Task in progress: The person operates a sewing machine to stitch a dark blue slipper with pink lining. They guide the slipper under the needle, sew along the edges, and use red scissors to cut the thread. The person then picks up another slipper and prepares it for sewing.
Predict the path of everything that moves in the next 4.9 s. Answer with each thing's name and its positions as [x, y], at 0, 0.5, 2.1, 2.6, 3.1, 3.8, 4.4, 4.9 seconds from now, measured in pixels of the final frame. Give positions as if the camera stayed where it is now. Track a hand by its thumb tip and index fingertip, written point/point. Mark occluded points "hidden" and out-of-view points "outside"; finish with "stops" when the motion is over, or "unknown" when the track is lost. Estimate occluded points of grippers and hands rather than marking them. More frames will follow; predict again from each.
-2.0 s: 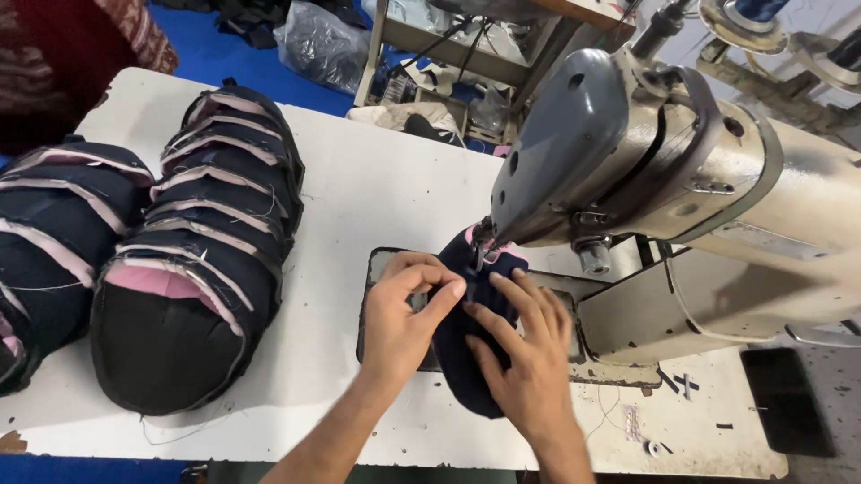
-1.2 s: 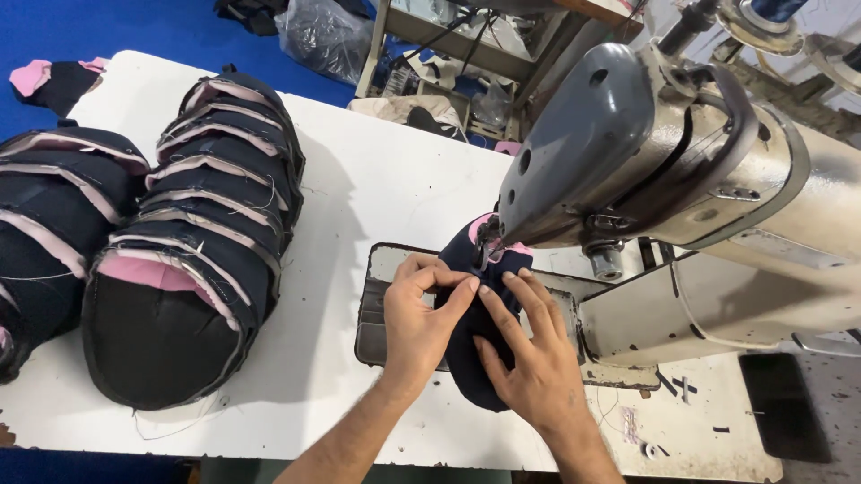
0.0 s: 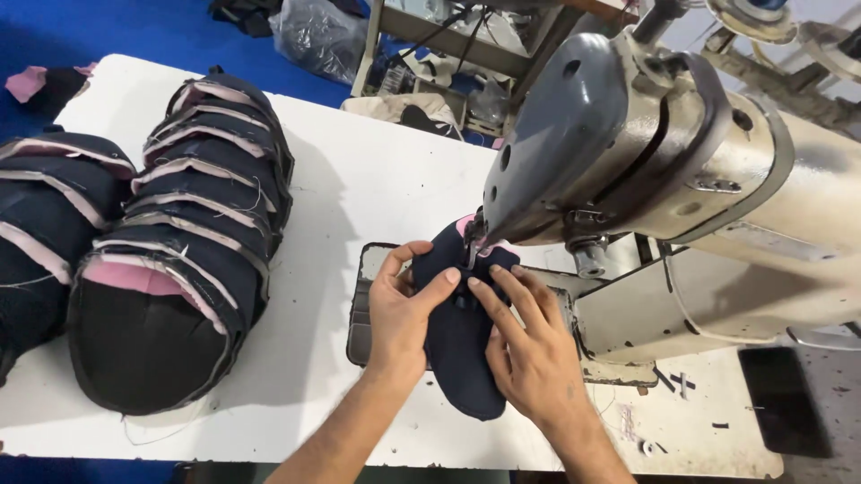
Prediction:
dark blue slipper with pink lining: [464, 320] [468, 310] [486, 298] [433, 205] [392, 258] [341, 317] [328, 326] [329, 338]
red thread scissors: hidden [560, 414] [560, 414] [560, 414] [560, 414] [444, 379] [371, 341] [375, 353]
left hand: [450, 273]/[429, 246] [452, 254]/[432, 232] [483, 205]/[493, 192] [414, 181]/[397, 176] [362, 271]/[340, 258] [345, 349]/[313, 328] [343, 367]/[316, 350] [343, 390]/[320, 369]
right hand: [499, 329]/[473, 281] [688, 311]/[720, 281] unknown

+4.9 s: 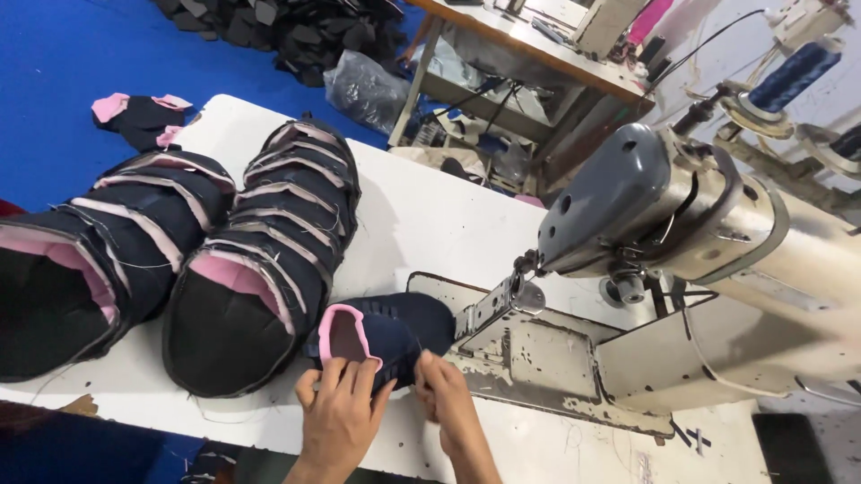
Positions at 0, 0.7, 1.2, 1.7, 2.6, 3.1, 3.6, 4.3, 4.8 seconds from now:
dark blue slipper with pink lining: [386, 336] [390, 341] [406, 364] [414, 365] [401, 419] [417, 217] hidden hidden hidden
red thread scissors: [424, 356] [439, 368] [463, 411] [483, 390] [491, 403] [492, 394] [487, 403] [493, 406] [518, 384]
left hand: [391, 385]/[375, 362] [392, 392]/[376, 371] [403, 431]/[385, 404] [450, 406]/[469, 340] [409, 375]/[396, 349] [435, 165]/[429, 152] [522, 110]/[501, 92] [415, 389]/[414, 382] [425, 381]/[421, 378]
right hand: [426, 360]/[425, 385] [440, 368]/[434, 392] [433, 407]/[434, 403] [464, 398]/[455, 382] [468, 400]/[446, 397] [477, 383]/[463, 389] [468, 405]/[456, 413] [474, 398]/[460, 398] [511, 392]/[505, 372]

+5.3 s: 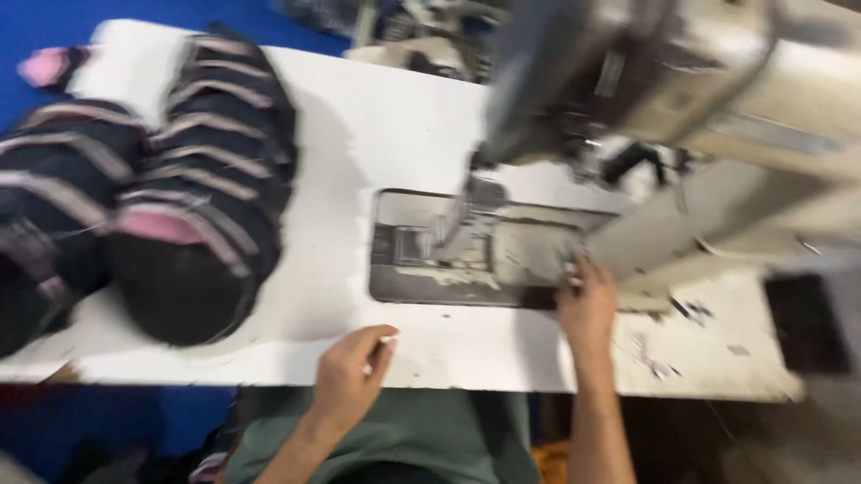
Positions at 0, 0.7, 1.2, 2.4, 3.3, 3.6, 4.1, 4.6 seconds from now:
red thread scissors: [572, 269] [558, 299] [558, 299] [558, 299] [478, 324] [450, 335] [505, 325] [480, 306]
dark blue slipper with pink lace: [182, 276] [172, 285] [330, 334] [356, 327] [374, 363] [373, 367] [372, 369] [365, 364]
left hand: [389, 340]/[387, 329] [243, 257]/[221, 249] [262, 297]/[297, 280] [331, 304]/[316, 257] [339, 311]/[342, 265] [347, 317]/[352, 270] [347, 330]/[347, 281] [361, 348]/[351, 299]
right hand: [568, 276]/[576, 256] [270, 305]/[252, 253] [432, 312]/[427, 281] [497, 307]/[497, 294] [478, 329]/[487, 289] [453, 340]/[467, 314] [500, 339]/[506, 304] [464, 306]/[475, 290]

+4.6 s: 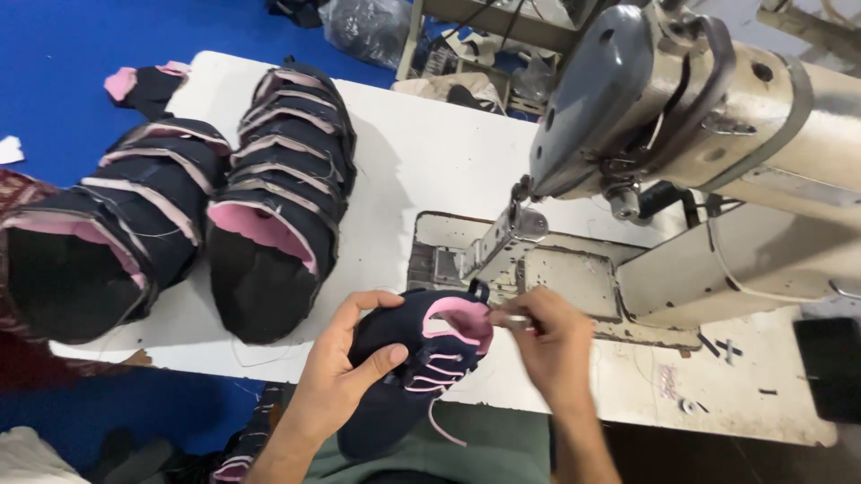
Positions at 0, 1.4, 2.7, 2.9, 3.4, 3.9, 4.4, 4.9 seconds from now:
red thread scissors: [515, 320] [502, 315] [586, 353] stops
dark blue slipper with pink lace: [410, 366] [401, 328] [486, 380] [494, 386] [510, 381] [510, 385] [499, 392] [502, 368]
left hand: [405, 352]/[396, 306] [340, 295]/[348, 265] [454, 331]/[449, 293] [462, 337]/[470, 304] [486, 355]/[507, 343] [521, 359]/[521, 353] [469, 343]/[469, 338] [495, 379]/[518, 349]
right hand: [498, 321]/[510, 306] [510, 315]/[491, 330] [571, 342]/[580, 292] [547, 359]/[538, 321] [528, 339]/[524, 321] [534, 351]/[524, 312] [534, 354]/[523, 327] [514, 353]/[510, 316]

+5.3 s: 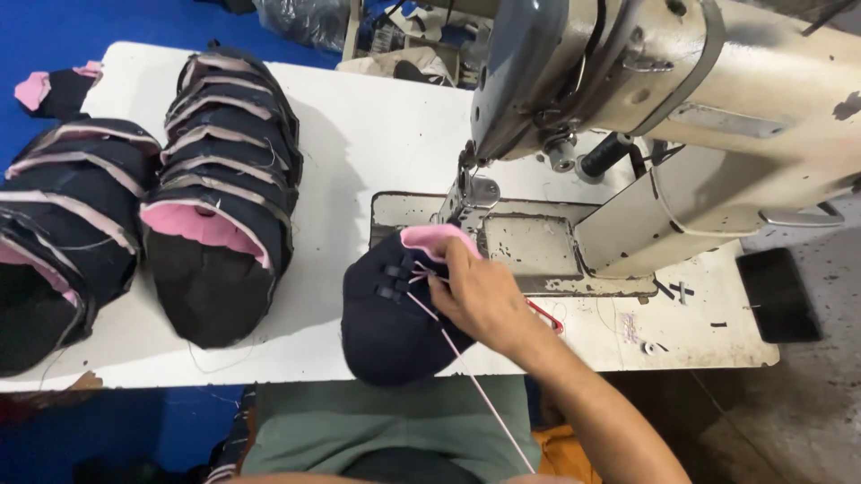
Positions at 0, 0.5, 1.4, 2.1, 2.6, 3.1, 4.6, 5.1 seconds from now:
dark blue slipper with pink lace: [404, 307] [431, 328] [426, 333] [408, 294] [404, 289] [400, 290] [409, 316] [403, 322]
left hand: [500, 442]/[501, 435] [317, 181]/[337, 195] [407, 313]/[395, 301] [473, 445]/[478, 434] [410, 328]/[406, 317] [416, 328]/[412, 320] [364, 275]/[377, 261] [374, 297]/[368, 291]
right hand: [431, 281]/[436, 243] [448, 349]/[481, 286] [429, 356]/[461, 306] [427, 306]/[459, 259] [442, 329]/[456, 254] [439, 333]/[449, 256] [436, 326]/[434, 289] [422, 350]/[436, 299]

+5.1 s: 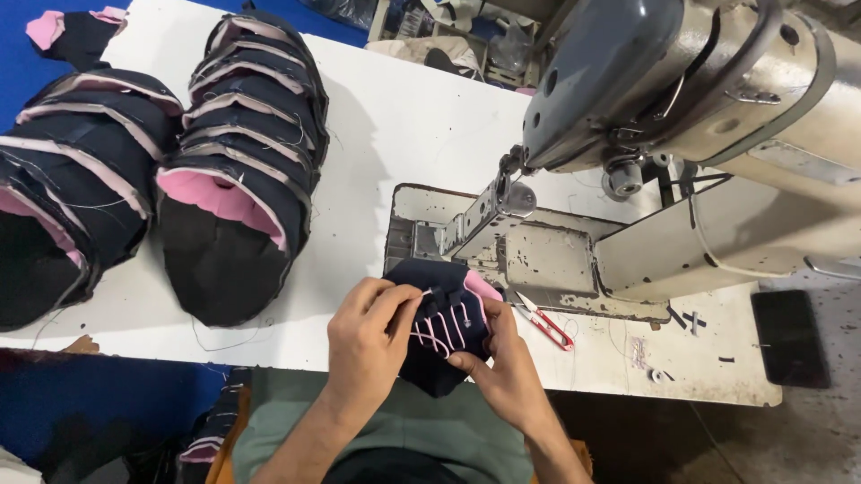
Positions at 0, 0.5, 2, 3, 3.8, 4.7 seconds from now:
dark blue slipper with pink lace: [437, 325] [443, 327] [420, 311] [418, 307] [415, 309] [411, 307]
left hand: [414, 298]/[409, 291] [419, 305]/[418, 300] [440, 369]/[456, 344] [449, 360]/[451, 346] [453, 359]/[459, 342] [449, 376]/[461, 353]
right hand: [450, 356]/[470, 304] [458, 359]/[473, 306] [476, 371]/[471, 277] [471, 365]/[472, 268] [478, 340]/[468, 274] [463, 335]/[459, 265]

